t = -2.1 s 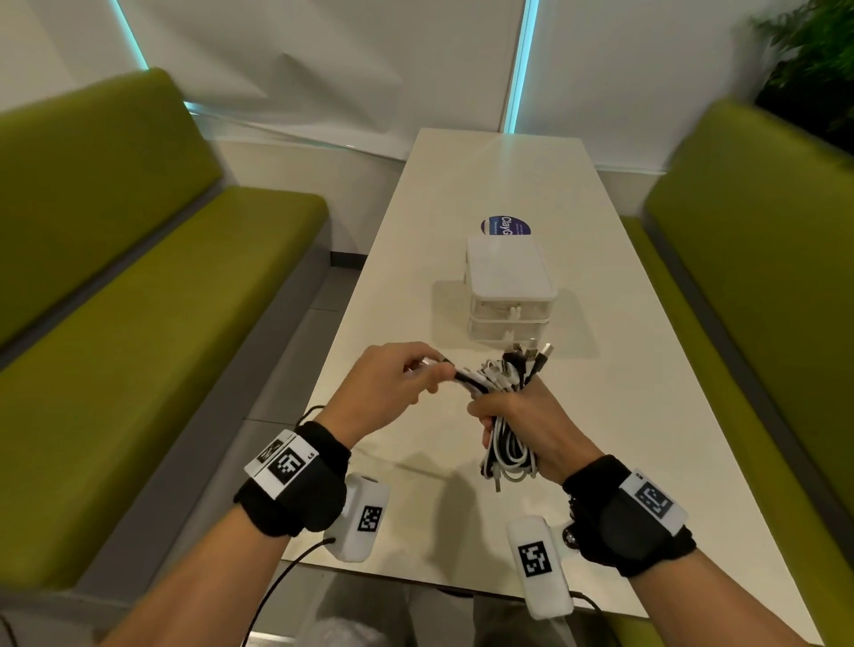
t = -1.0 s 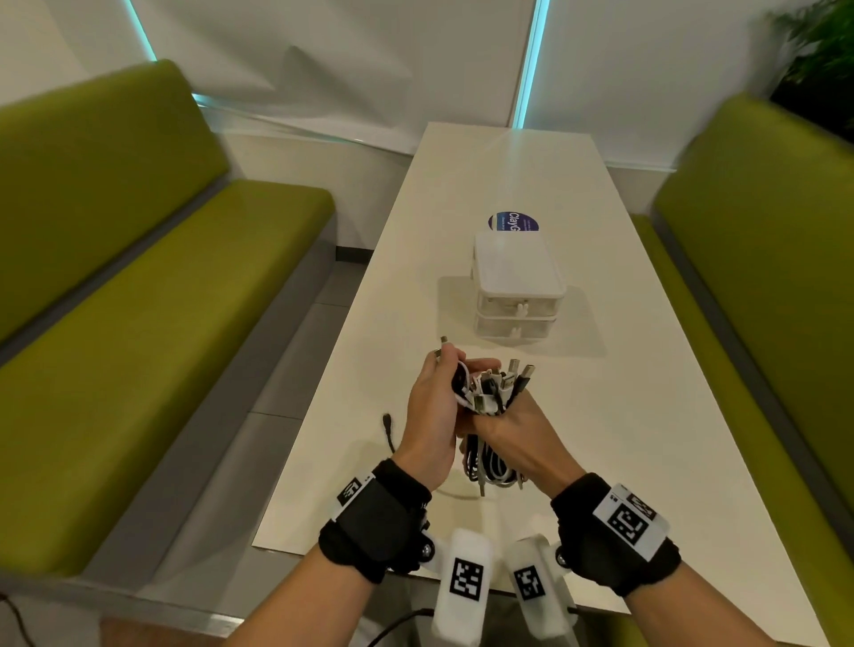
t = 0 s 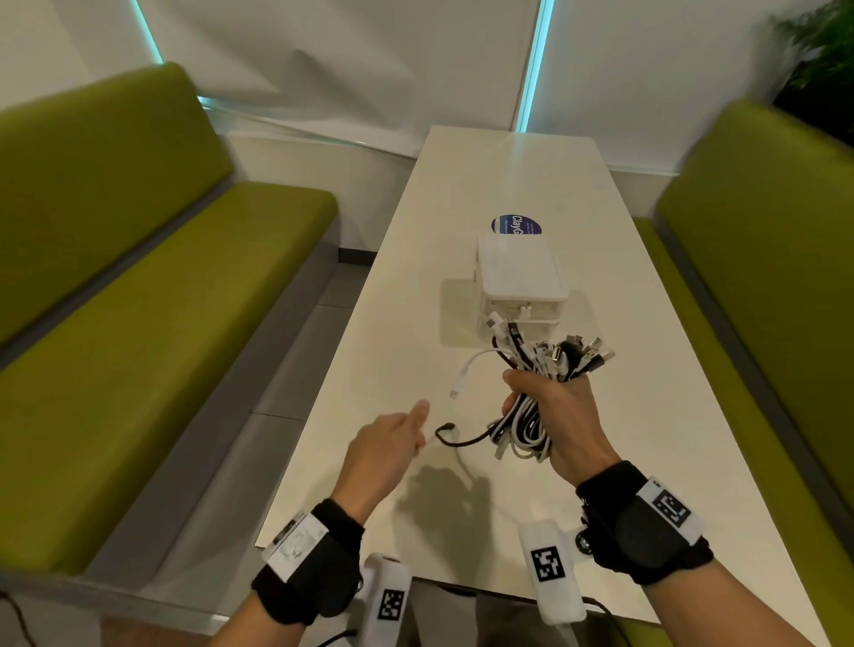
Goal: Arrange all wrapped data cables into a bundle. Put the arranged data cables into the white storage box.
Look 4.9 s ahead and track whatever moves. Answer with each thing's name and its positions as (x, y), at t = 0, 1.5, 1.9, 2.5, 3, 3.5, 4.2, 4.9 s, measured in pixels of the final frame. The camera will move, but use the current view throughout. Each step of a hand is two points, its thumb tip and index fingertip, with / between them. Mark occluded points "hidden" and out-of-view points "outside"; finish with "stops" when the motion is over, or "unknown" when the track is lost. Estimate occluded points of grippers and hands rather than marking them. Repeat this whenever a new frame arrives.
bundle of black and white data cables: (534, 390) (517, 400) (527, 398) (522, 413) (527, 418) (534, 420) (565, 343) (566, 401)
white storage box: (519, 283) (519, 283) (519, 283) (519, 283) (519, 283) (519, 283) (519, 283) (518, 322)
left hand: (424, 396)/(426, 443) (521, 471)/(519, 430) (526, 456)/(523, 443) (541, 466)/(539, 450) (477, 385)/(489, 384) (528, 366)/(533, 345) (495, 316)/(487, 305) (488, 334)/(473, 335)
right hand: (508, 378)/(513, 375) (488, 386)/(474, 386) (497, 403)/(479, 365) (488, 400)/(494, 379) (510, 399)/(504, 371) (512, 404)/(507, 388) (547, 333)/(558, 330) (547, 390)/(555, 387)

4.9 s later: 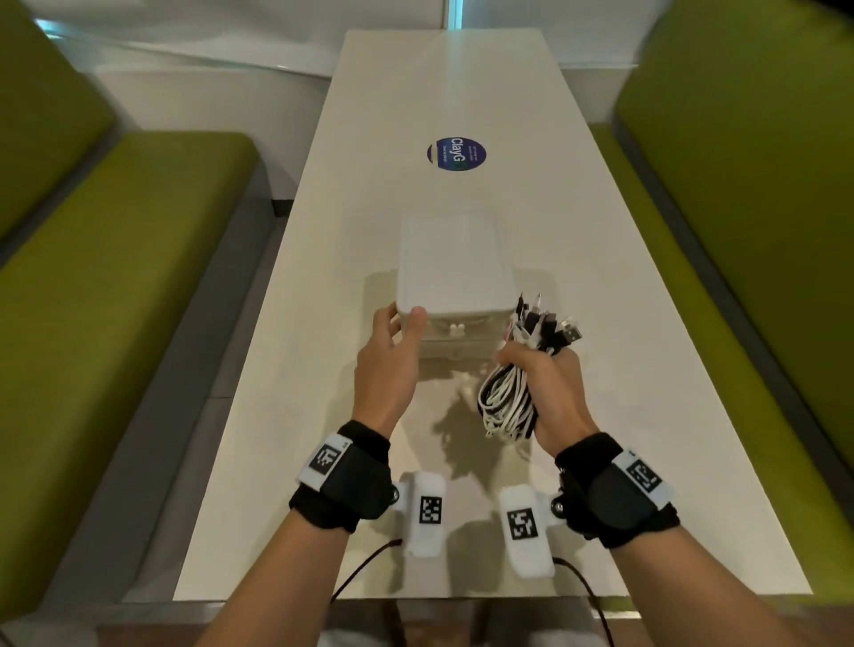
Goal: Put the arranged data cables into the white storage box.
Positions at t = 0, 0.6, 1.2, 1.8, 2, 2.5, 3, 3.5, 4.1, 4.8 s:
bundle of black and white data cables: (520, 371) (541, 498) (478, 443) (482, 454) (479, 464) (439, 434) (445, 440) (443, 427) (443, 426) (458, 436)
white storage box: (455, 283) (458, 374) (448, 352) (440, 356) (437, 364) (418, 364) (415, 370) (433, 391) stops
clear plastic drawer: (455, 360) (455, 360) (450, 450) (448, 462) (455, 475) (447, 472) (441, 469) (448, 469) (453, 458) (462, 464)
left hand: (419, 304)/(406, 303) (414, 398)/(400, 366) (414, 461)/(391, 379) (418, 494)/(378, 381) (437, 511)/(379, 384) (439, 507)/(379, 387) (449, 512)/(385, 389) (412, 483)/(429, 431) (456, 474)/(432, 401) (469, 484)/(427, 401)
right hand: (498, 360)/(507, 356) (511, 483)/(532, 481) (458, 459)/(468, 437) (451, 461)/(450, 437) (460, 487)/(463, 467) (447, 447)/(453, 440) (434, 434)/(448, 429) (434, 429)/(469, 411) (431, 413)/(448, 413) (423, 429)/(444, 417)

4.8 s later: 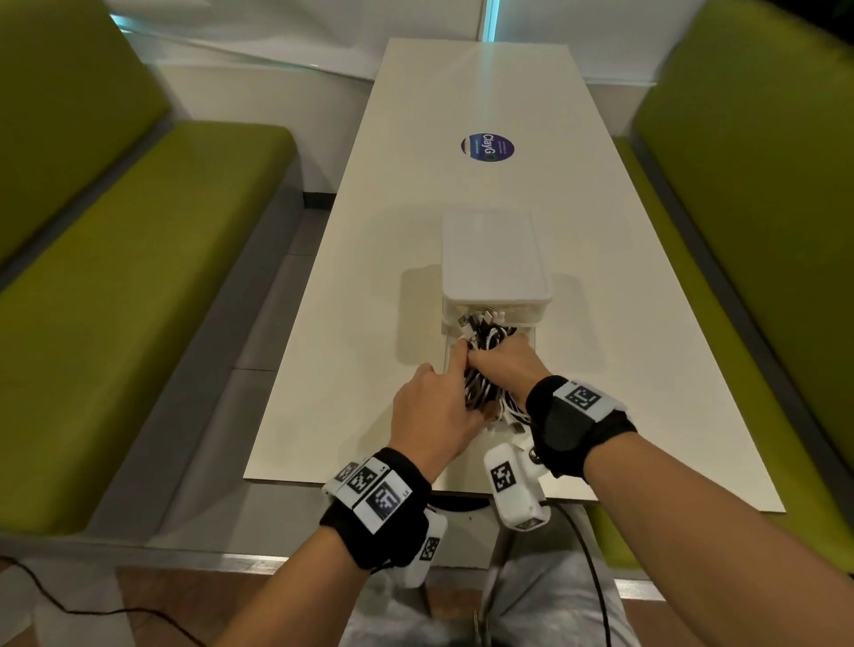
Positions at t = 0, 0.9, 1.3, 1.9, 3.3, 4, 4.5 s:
bundle of black and white data cables: (487, 363) (489, 359) (486, 357) (483, 350) (484, 340) (483, 351) (480, 364)
left hand: (496, 397)/(464, 329) (505, 393)/(468, 362) (487, 397)/(468, 360) (502, 409)/(470, 363) (511, 413)/(494, 359) (516, 406)/(475, 350) (475, 342)/(469, 321)
right hand: (458, 356)/(473, 356) (489, 378)/(493, 385) (488, 377)/(510, 338) (489, 402)/(506, 328) (477, 405)/(460, 343) (490, 398)/(472, 346) (510, 432)/(495, 361)

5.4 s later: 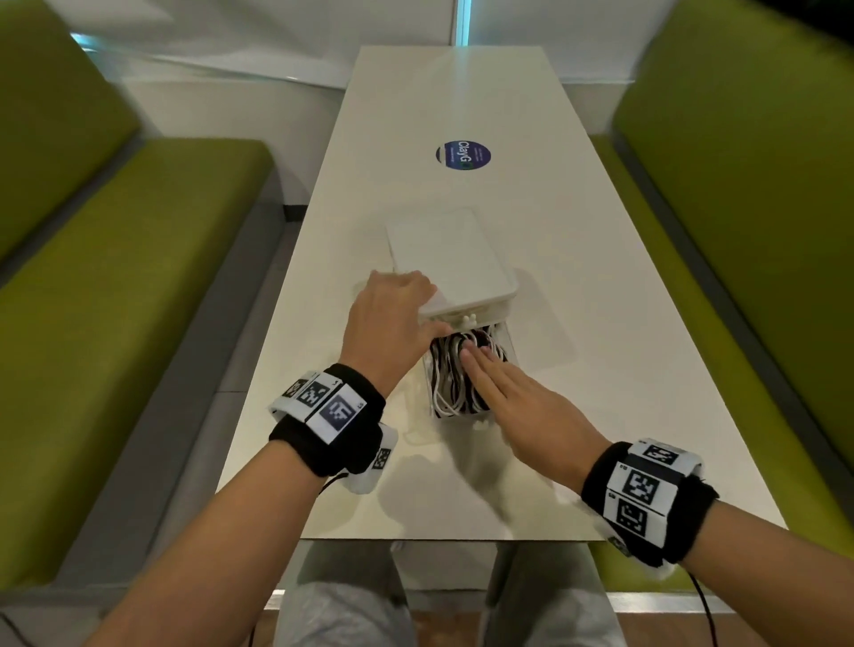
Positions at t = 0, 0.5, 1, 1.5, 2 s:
white storage box: (452, 271) (463, 274) (465, 284) (464, 286) (465, 295)
left hand: (449, 323)/(429, 291) (431, 334)/(454, 282) (440, 328)/(462, 275) (445, 335)/(462, 281) (450, 411)/(407, 288)
right hand: (532, 421)/(472, 356) (524, 402)/(482, 353) (515, 391)/(489, 386) (512, 402)/(477, 361) (488, 399)/(511, 301)

